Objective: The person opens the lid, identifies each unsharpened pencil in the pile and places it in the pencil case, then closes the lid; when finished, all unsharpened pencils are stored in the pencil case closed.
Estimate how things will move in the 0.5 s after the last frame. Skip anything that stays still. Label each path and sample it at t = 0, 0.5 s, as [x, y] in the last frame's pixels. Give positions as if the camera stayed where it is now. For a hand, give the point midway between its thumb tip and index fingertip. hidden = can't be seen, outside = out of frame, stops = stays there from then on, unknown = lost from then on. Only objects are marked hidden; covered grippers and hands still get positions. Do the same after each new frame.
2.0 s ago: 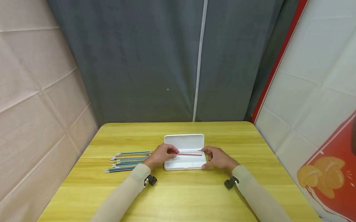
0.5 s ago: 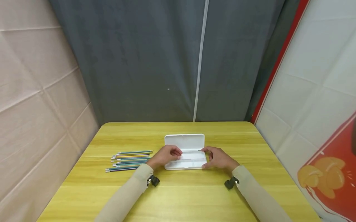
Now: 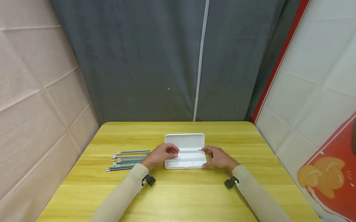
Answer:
left hand: [178, 155] [167, 153]

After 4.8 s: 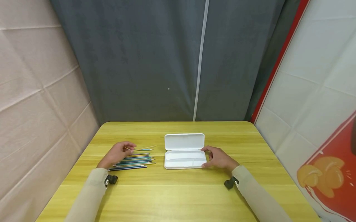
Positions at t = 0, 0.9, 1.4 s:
yellow pencil: [140, 149] [154, 151] [164, 150]
left hand: [133, 150] [147, 152] [158, 151]

